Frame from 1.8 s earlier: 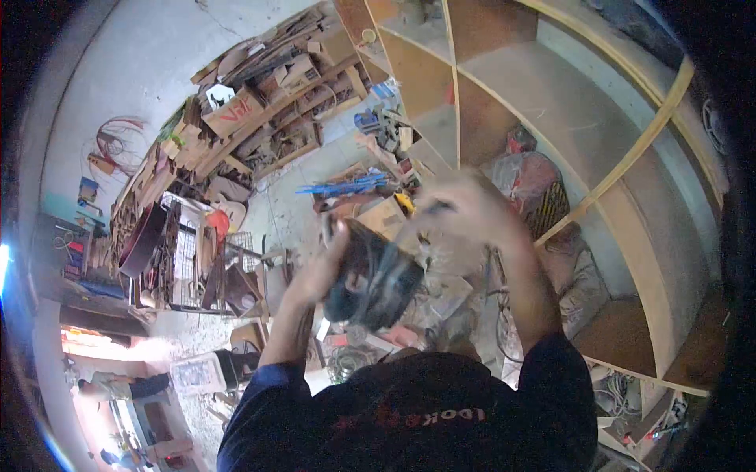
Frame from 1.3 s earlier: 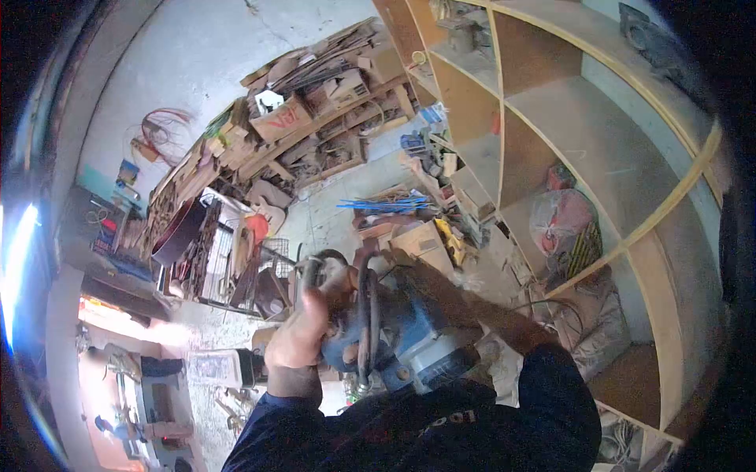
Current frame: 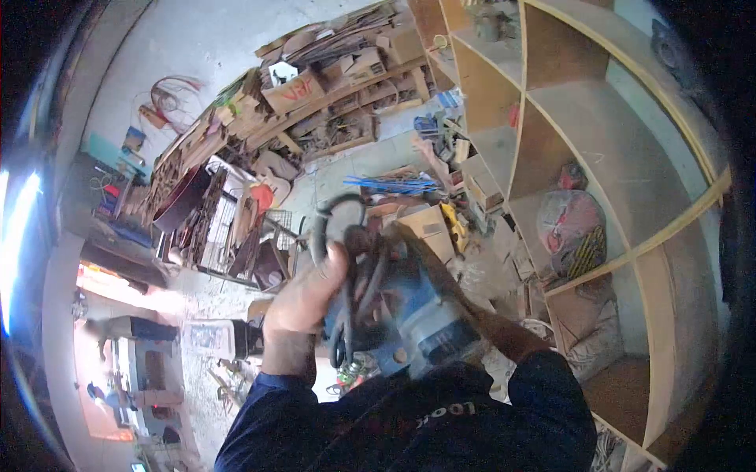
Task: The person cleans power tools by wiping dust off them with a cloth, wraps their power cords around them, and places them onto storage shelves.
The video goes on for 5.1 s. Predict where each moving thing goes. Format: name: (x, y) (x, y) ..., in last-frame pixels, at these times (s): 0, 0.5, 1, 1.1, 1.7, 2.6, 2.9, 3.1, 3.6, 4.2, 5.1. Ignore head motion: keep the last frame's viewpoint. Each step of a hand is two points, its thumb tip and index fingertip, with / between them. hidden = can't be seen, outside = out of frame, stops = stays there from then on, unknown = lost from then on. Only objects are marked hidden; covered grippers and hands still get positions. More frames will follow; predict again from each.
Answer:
blue-black belt sander with cord: (396, 309) (408, 265) (399, 304) (400, 306) (379, 291) (432, 209) (457, 168) (473, 153) (477, 132) (485, 142) (485, 157)
left hand: (330, 239)/(364, 242) (378, 205)/(391, 225) (396, 298)/(402, 266) (395, 301)/(400, 271) (373, 319)/(390, 305) (433, 228)/(447, 227) (472, 179)/(479, 177) (491, 180)/(494, 171) (492, 136)/(492, 137) (492, 160)/(501, 155) (475, 154)/(473, 161)
right hand: (400, 293)/(399, 284) (455, 369)/(455, 355) (389, 262)/(400, 246) (395, 263)/(402, 248) (398, 272)/(402, 282) (458, 213)/(446, 218) (484, 190)/(470, 188) (495, 170)/(485, 165) (504, 164)/(495, 159) (505, 168)/(497, 165) (505, 198)/(501, 200)

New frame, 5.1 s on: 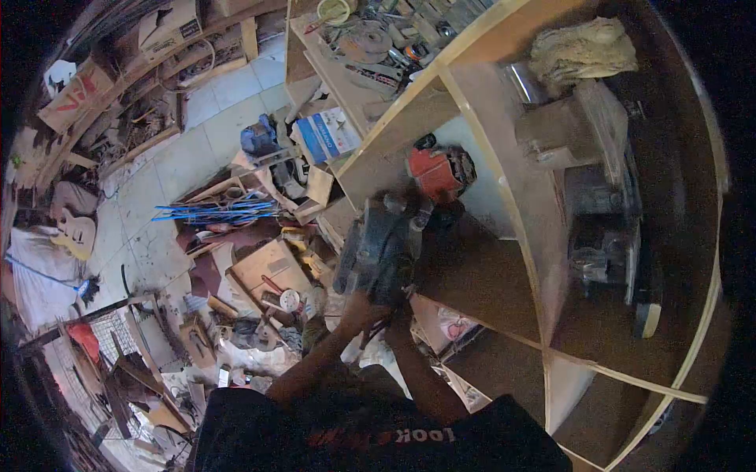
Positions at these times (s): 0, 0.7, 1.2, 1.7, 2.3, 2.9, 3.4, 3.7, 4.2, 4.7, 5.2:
blue-black belt sander with cord: (380, 248) (385, 248) (380, 252) (369, 258) (366, 258) (363, 249) (363, 253) (364, 255) (360, 256) (403, 180) (399, 186)
red and black power tool: (439, 172) (439, 172) (439, 172) (439, 172) (435, 179) (445, 216) (449, 238) (447, 242) (440, 243) stops
left hand: (394, 306)/(378, 291) (386, 303)/(380, 280) (388, 313)/(379, 285) (371, 303)/(343, 273) (370, 306)/(342, 276) (367, 304)/(343, 268) (363, 307)/(343, 273) (363, 308)/(343, 277) (363, 306)/(344, 269) (392, 218)/(384, 180) (386, 215)/(372, 170)
right hand: (404, 295)/(394, 286) (387, 312)/(412, 285) (356, 330)/(382, 286) (430, 231)/(431, 228) (436, 177)/(460, 151) (440, 203)/(460, 192) (460, 217)/(477, 217) (465, 218)/(484, 223) (394, 239)/(409, 232) (441, 173)/(457, 171) (442, 172)/(458, 171)

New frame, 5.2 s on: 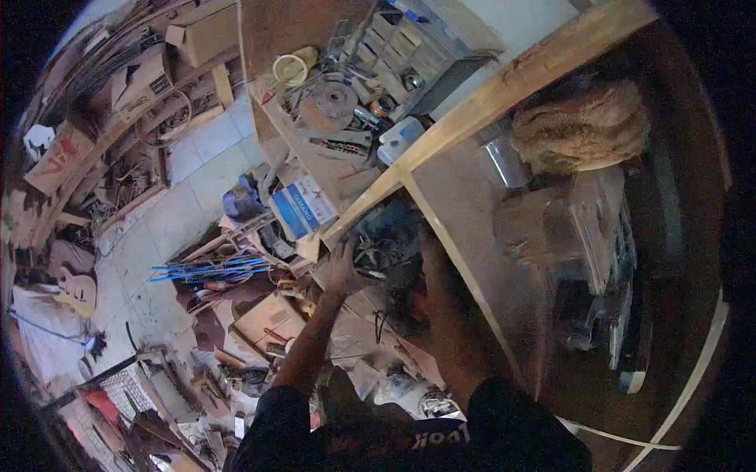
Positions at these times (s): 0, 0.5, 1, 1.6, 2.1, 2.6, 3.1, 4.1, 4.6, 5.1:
grey and red electric planer with cord: hidden hidden hidden hidden hidden hidden hidden outside (268, 451) (275, 461)
left hand: (374, 282)/(354, 237) (379, 270)/(371, 236) (365, 253)/(360, 242) (354, 253)/(347, 238) (328, 327)/(323, 322) (291, 462)/(293, 460) outside (289, 459)/(290, 457) (273, 446)/(271, 446) (286, 462)/(286, 461)
right hand: (427, 227)/(443, 222) (378, 274)/(399, 258) (388, 256)/(399, 244) (382, 239)/(402, 222) (386, 247)/(405, 228) (385, 411)/(387, 398) (408, 412)/(406, 403) (370, 443)/(373, 433) (402, 431)/(405, 427) (398, 433)/(398, 429)

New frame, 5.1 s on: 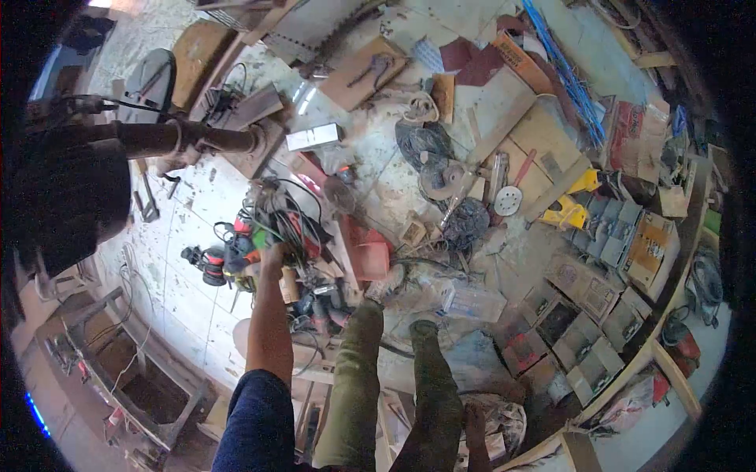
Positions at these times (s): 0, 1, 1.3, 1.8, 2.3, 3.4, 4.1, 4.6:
grey and red electric planer with cord: (287, 224) (370, 292) (379, 301) (390, 317) (393, 342) (448, 337) (472, 325) (472, 311)
green power cord: (289, 230) (333, 273) (344, 286) (351, 297) (349, 325) (324, 268) stops
left hand: (287, 244)/(288, 244) (357, 316)/(352, 295) (375, 329)/(363, 304) (389, 341)/(387, 317) (398, 364)/(389, 351) (400, 310)/(399, 308) (426, 351)/(419, 348) (431, 368)/(418, 361)
right hand: (468, 406)/(466, 400) (402, 286)/(414, 264) (396, 292)/(407, 276) (400, 315)/(389, 304) (399, 361)/(404, 348) (455, 340)/(450, 327) (488, 307)/(475, 299) (459, 306)/(452, 307)

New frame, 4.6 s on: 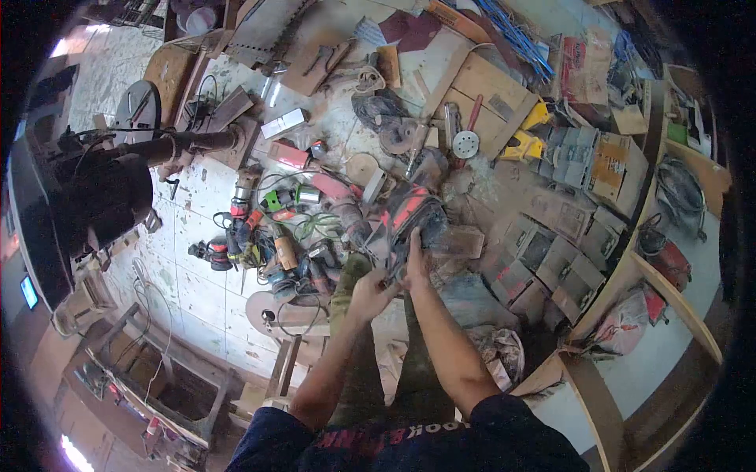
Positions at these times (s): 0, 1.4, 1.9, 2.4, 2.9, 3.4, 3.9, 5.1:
grey and red electric planer with cord: (410, 221) (394, 224) (340, 256) (385, 468) hidden hidden hidden hidden
left hand: (398, 282)/(388, 279) (403, 236)/(384, 216) (355, 280)/(322, 256) outside unknown
right hand: (413, 228)/(415, 234) (416, 256)/(392, 249) (477, 276)/(479, 274) (382, 456)/(372, 430) (641, 401)/(632, 385) outside unknown

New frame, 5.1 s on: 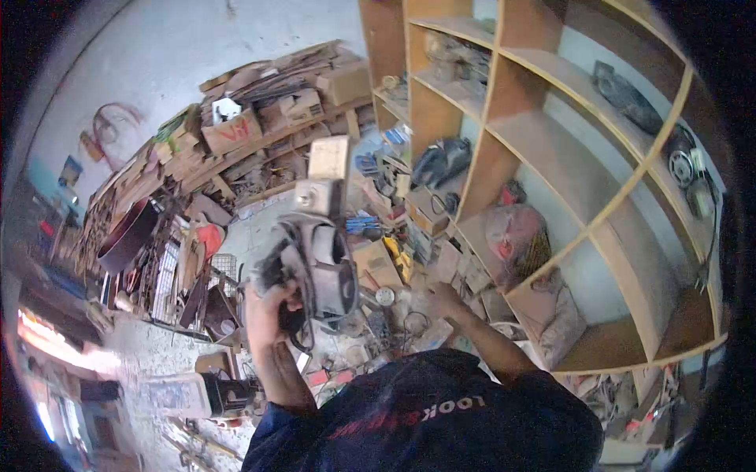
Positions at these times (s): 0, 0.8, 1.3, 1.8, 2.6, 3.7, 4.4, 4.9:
grey and red electric planer with cord: (317, 260) (351, 303) (336, 284) (344, 290) (373, 293) (361, 229) (368, 222) (380, 239)
left hand: (290, 280)/(289, 273) (357, 306)/(356, 281) (329, 263)/(320, 267) (342, 270)/(337, 274) (327, 318)/(320, 313) (417, 299)/(421, 293) (408, 323)/(414, 333) (286, 302)/(296, 313)
right hand: (425, 302)/(430, 292) (392, 287)/(382, 266) (383, 358)/(388, 352) (407, 312)/(405, 305) (383, 273)/(387, 247) (374, 210)/(378, 199) (388, 211)/(401, 199) (397, 222)/(407, 205)

